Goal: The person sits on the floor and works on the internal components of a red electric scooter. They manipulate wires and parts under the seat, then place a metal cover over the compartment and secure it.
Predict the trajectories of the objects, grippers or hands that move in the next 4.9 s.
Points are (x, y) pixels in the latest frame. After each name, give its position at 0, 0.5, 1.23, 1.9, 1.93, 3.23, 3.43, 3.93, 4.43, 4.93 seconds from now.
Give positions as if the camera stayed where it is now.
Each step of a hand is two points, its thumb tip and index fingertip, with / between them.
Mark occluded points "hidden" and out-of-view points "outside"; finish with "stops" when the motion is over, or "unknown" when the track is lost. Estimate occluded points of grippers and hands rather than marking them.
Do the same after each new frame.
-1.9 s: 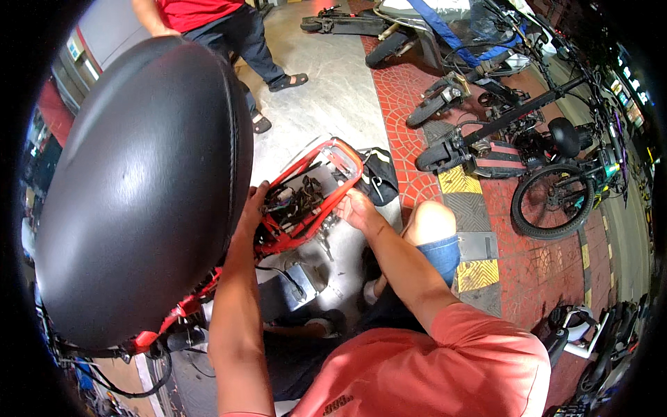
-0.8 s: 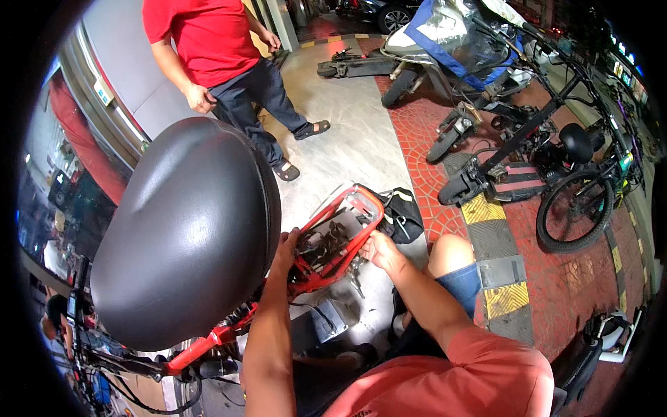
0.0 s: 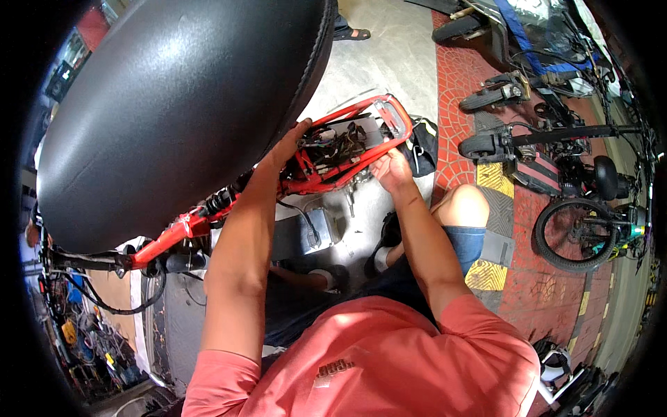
left hand: (308, 120)/(304, 131) (312, 120)/(308, 132) (298, 113)/(283, 109) (316, 166)/(307, 130) (317, 164)/(308, 128) (335, 163)/(312, 120) (332, 163)/(314, 120) (333, 167)/(315, 126) (332, 165)/(314, 124) (329, 161)/(310, 117)
right hand: (389, 140)/(376, 144) (398, 140)/(385, 141) (397, 143)/(383, 136) (393, 134)/(374, 130) (393, 135)/(374, 130) (390, 140)/(369, 138) (389, 140)/(369, 139) (387, 141)/(368, 140) (384, 145)/(373, 145) (382, 141)/(368, 142)

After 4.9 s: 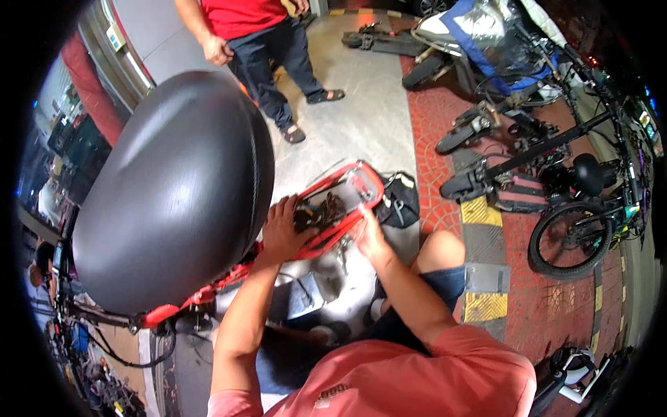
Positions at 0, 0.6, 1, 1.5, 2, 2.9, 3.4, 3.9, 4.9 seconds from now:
bundle of black wires: (319, 214) (319, 214) (306, 226) (308, 221) (320, 223) (310, 216) (305, 212) (322, 220) (309, 224)
left hand: (314, 231)/(291, 194) (318, 233)/(294, 196) (312, 236)/(292, 195) (309, 229)/(304, 207) (315, 227)/(305, 211) (312, 216)/(303, 200) (308, 217)/(303, 203) (312, 214)/(305, 203) (308, 220)/(300, 206)
right hand: (360, 205)/(348, 208) (343, 221)/(353, 189) (310, 240)/(307, 211) (316, 232)/(306, 215) (321, 223)/(314, 208) (303, 184)/(298, 183) (301, 181)/(288, 185) (323, 206)/(321, 201) (323, 240)/(326, 234)

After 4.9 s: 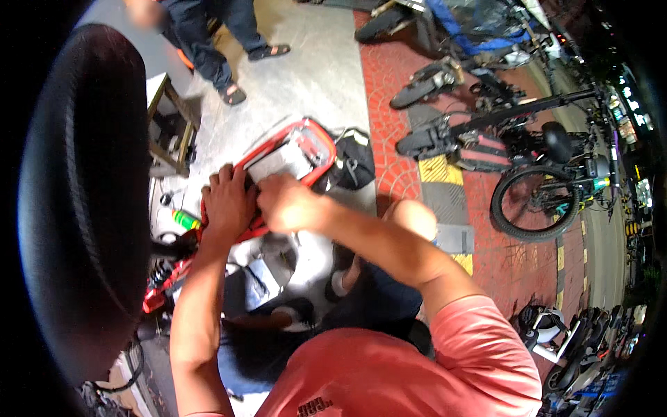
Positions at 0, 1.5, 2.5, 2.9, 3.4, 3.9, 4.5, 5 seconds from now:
bundle of black wires: (253, 193) hidden (259, 177) (265, 177) (273, 177) (261, 187) (247, 199) (238, 196)
left hand: (251, 189)/(241, 174) (270, 220)/(253, 197) (163, 201)/(170, 200) (240, 172)/(240, 171) (249, 159)/(251, 161) (235, 188)/(239, 187) (228, 199)/(232, 198) (232, 192)/(238, 196)
right hand: (270, 212)/(273, 204) (238, 157)/(234, 144) (240, 162)/(249, 150) (253, 162)/(254, 149) (256, 174)/(250, 157) (257, 181)/(242, 156) (249, 197)/(224, 164) (251, 199)/(227, 167)

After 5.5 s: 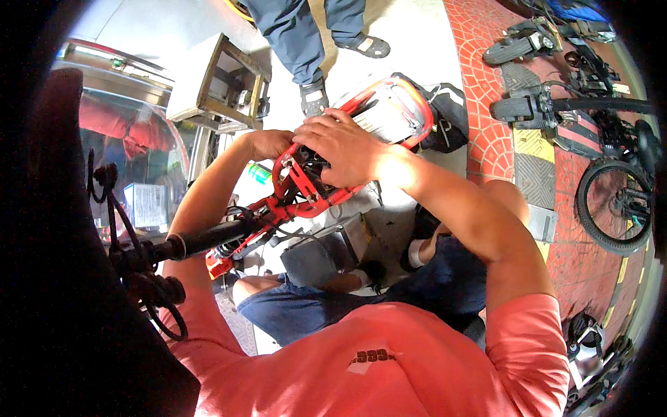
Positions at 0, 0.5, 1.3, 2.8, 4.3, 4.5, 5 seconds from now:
bundle of black wires: (312, 164) (307, 166) (299, 161) (310, 183) (327, 162) (320, 158) (326, 147)
left hand: (300, 159)/(307, 154) (296, 153)/(299, 150) (288, 142)/(298, 139) (317, 154)/(325, 130) (323, 156)/(334, 131) (317, 155)/(331, 131) (322, 168)/(334, 136)
right hand: (326, 167)/(300, 134) (322, 164)/(301, 130) (305, 156)/(288, 127) (293, 182)/(285, 113) (331, 182)/(334, 154) (328, 172)/(335, 144) (338, 167)/(341, 139)

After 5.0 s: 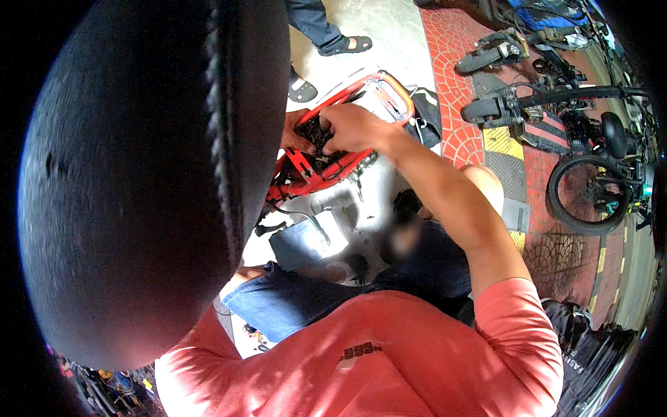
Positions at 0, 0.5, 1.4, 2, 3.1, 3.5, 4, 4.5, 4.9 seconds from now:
left hand: (312, 153)/(321, 127) (312, 154)/(322, 125) (314, 151)/(320, 124) (306, 157)/(320, 127) (310, 155)/(315, 121) (308, 154)/(310, 125) (311, 149)/(306, 128) (309, 144)/(314, 125) (307, 142)/(313, 125)
right hand: (327, 150)/(330, 126) (328, 157)/(335, 142) (323, 157)/(329, 139) (317, 156)/(324, 134) (325, 155)/(327, 141) (327, 153)/(331, 145) (331, 153)/(335, 148) (326, 154)/(329, 151) (528, 104)/(521, 97)

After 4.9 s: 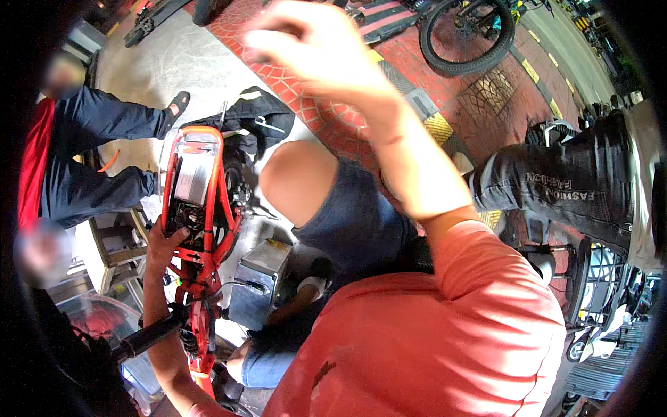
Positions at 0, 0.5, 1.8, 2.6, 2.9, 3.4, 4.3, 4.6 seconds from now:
grey metal cover plate: (421, 102) (421, 102) (401, 94) (429, 53) (420, 52) (218, 54) (176, 241) (178, 248)
small metal screws: hidden hidden hidden hidden hidden (253, 52) (234, 199) (230, 208)
left hand: (185, 231)/(180, 214) (136, 275)/(140, 270) (140, 294)/(145, 297) (131, 332)/(133, 330) (150, 370)/(148, 361) (242, 243)/(248, 216) (246, 228)/(236, 210) (246, 230)/(237, 212)
right hand: (246, 44)/(248, 41) (395, 165)/(394, 169) (390, 137)/(387, 138) (395, 134)/(393, 136) (384, 122)/(382, 126) (285, 71)/(286, 79) (238, 196)/(232, 184) (241, 206)/(234, 200)

